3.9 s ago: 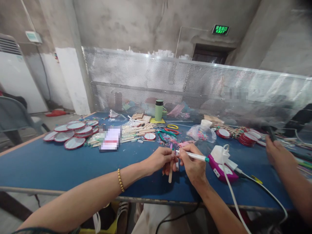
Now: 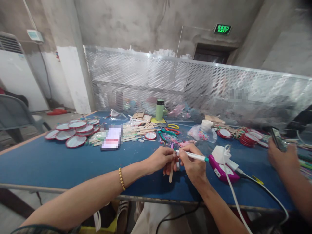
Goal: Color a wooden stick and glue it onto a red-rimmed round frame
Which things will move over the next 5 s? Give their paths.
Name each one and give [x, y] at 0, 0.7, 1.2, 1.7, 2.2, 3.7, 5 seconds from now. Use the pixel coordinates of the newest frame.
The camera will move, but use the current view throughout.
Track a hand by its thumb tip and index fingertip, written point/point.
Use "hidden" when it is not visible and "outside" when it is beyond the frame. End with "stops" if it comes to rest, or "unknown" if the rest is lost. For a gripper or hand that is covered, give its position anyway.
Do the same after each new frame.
right hand: [180, 151]/[179, 154] [180, 151]/[179, 154] [181, 148]/[181, 154] [184, 148]/[184, 152] [184, 148]/[184, 152] [183, 146]/[182, 152] [181, 150]/[181, 157]

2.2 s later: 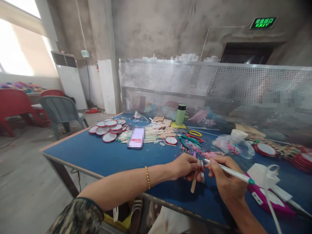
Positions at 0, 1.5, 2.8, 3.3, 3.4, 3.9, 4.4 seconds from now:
left hand: [203, 166]/[203, 173] [210, 168]/[203, 175] stops

